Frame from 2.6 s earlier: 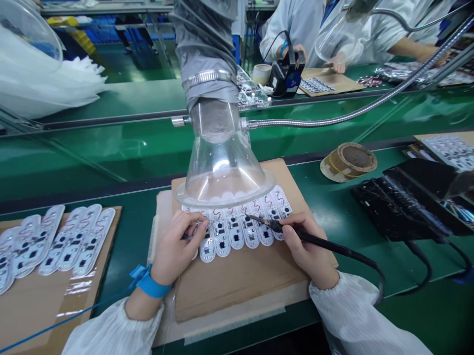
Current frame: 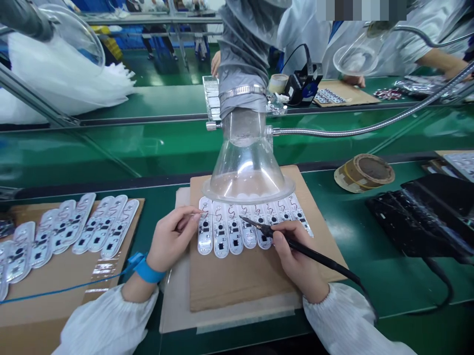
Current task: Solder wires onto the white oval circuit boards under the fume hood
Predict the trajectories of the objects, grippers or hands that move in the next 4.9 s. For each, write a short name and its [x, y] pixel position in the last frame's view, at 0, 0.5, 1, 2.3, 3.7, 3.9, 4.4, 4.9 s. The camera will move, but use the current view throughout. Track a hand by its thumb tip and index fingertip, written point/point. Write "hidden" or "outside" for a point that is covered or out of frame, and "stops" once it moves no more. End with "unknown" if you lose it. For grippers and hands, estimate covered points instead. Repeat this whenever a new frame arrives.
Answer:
black soldering iron: [287, 242] [281, 242] [279, 243] [265, 245] [267, 245] [269, 246] [269, 245] [264, 246]
thin solder wire: [200, 213] [200, 219] [198, 219] [193, 216] [185, 206] [188, 209] [196, 216] [193, 218]
left hand: [196, 215]/[199, 216] [198, 220]/[197, 221] [196, 221]/[196, 221] [193, 219]/[193, 223] [184, 207]/[181, 210] [190, 208]/[186, 212] [194, 216]/[193, 219] [189, 218]/[186, 222]
right hand: [275, 231]/[273, 233] [268, 233]/[267, 234] [266, 233]/[265, 233] [251, 238]/[250, 238] [254, 235]/[251, 236] [258, 236]/[254, 236] [257, 233]/[254, 234] [250, 236]/[249, 237]

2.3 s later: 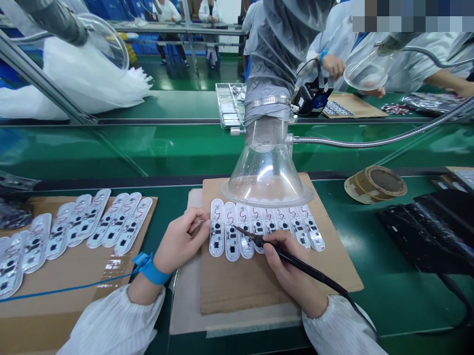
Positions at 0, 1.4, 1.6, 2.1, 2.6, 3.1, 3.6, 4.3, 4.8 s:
thin solder wire: [207, 218] [199, 208] [201, 211] [209, 218] [206, 220] [210, 221] stops
panel of white oval circuit boards: [265, 227] [265, 227] [267, 229] [275, 230] stops
left hand: [207, 220]/[207, 225] [198, 209]/[194, 212] [204, 210]/[199, 214] [208, 218]/[206, 221] [203, 219]/[200, 223] [207, 221]/[204, 226] stops
right hand: [265, 243]/[263, 243] [269, 241]/[265, 241] [273, 242]/[269, 241] [272, 239]/[268, 239] [265, 242]/[263, 242] [260, 243]/[259, 243] [263, 244]/[260, 243] [255, 247]/[255, 243] [256, 247]/[256, 243]

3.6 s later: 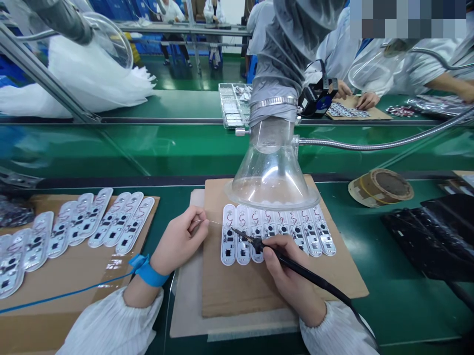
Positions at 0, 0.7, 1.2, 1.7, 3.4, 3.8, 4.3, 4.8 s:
black soldering iron: [279, 256] [275, 258] [276, 258] [283, 257] [315, 308] [336, 307] [348, 295] [316, 267]
thin solder wire: [210, 221] [212, 223] [212, 223] [208, 216] [287, 295] [289, 293] [285, 281] [183, 213]
left hand: [205, 221]/[203, 225] [208, 222]/[205, 228] [208, 222]/[205, 228] [204, 218]/[203, 219] [283, 296]/[270, 299] [268, 283]/[261, 293] [256, 276]/[250, 286] [178, 210]/[173, 219]
right hand: [266, 247]/[263, 246] [258, 250]/[257, 246] [259, 250]/[258, 246] [271, 248]/[268, 244] [303, 306]/[287, 303] [332, 309]/[308, 311] [336, 289]/[317, 293] [297, 260]/[297, 251]

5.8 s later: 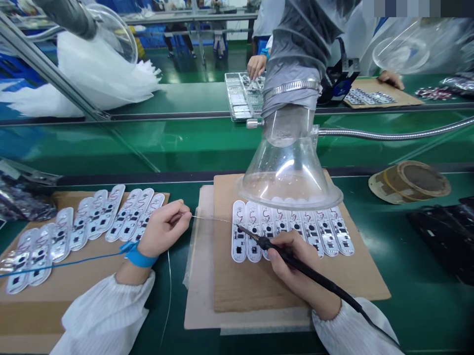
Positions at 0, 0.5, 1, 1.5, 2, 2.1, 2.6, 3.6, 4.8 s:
black soldering iron: [286, 256] [293, 258] [352, 248] [366, 253] [347, 236] [349, 240] [376, 260] [433, 291] [421, 293]
thin solder wire: [196, 217] [194, 215] [189, 208] [214, 229] [203, 222] [204, 220] [231, 233] [298, 240] [291, 241]
panel of white oval circuit boards: [291, 230] [291, 230] [291, 230] [289, 233] [279, 228] [280, 227] [287, 227] [304, 229] [304, 229]
left hand: [188, 211]/[186, 222] [186, 210]/[185, 221] [182, 204]/[180, 217] [215, 229]/[208, 242] [201, 220]/[197, 236] [202, 220]/[198, 236] [230, 236]/[229, 241] [296, 241]/[289, 252] [291, 241]/[284, 252]
right hand: [270, 246]/[274, 247] [277, 247]/[281, 249] [337, 233]/[324, 227] [345, 242]/[347, 230] [329, 231]/[329, 218] [329, 231]/[329, 217] [354, 245]/[350, 237] [415, 271]/[406, 275] [404, 272]/[396, 279]

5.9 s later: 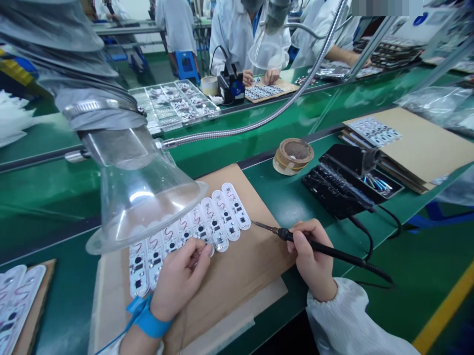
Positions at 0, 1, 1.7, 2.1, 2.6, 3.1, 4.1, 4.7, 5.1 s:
black soldering iron: [305, 243] [303, 241] [299, 241] [298, 242] [298, 242] [303, 248] [291, 250] stops
right hand: [294, 228]/[292, 238] [291, 226]/[290, 238] [288, 228]/[287, 238] [285, 229]/[284, 238] [283, 230]/[282, 238] [288, 235]/[285, 240] [276, 235]/[277, 247] stops

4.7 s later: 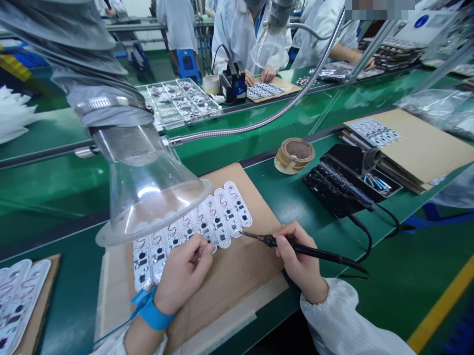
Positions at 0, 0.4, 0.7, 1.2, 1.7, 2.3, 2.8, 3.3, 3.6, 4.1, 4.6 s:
right hand: [278, 233]/[276, 243] [277, 232]/[276, 243] [276, 233]/[275, 243] [275, 233]/[275, 243] [275, 232]/[275, 242] [277, 232]/[276, 242] [277, 232]/[276, 241] [289, 230]/[285, 239] stops

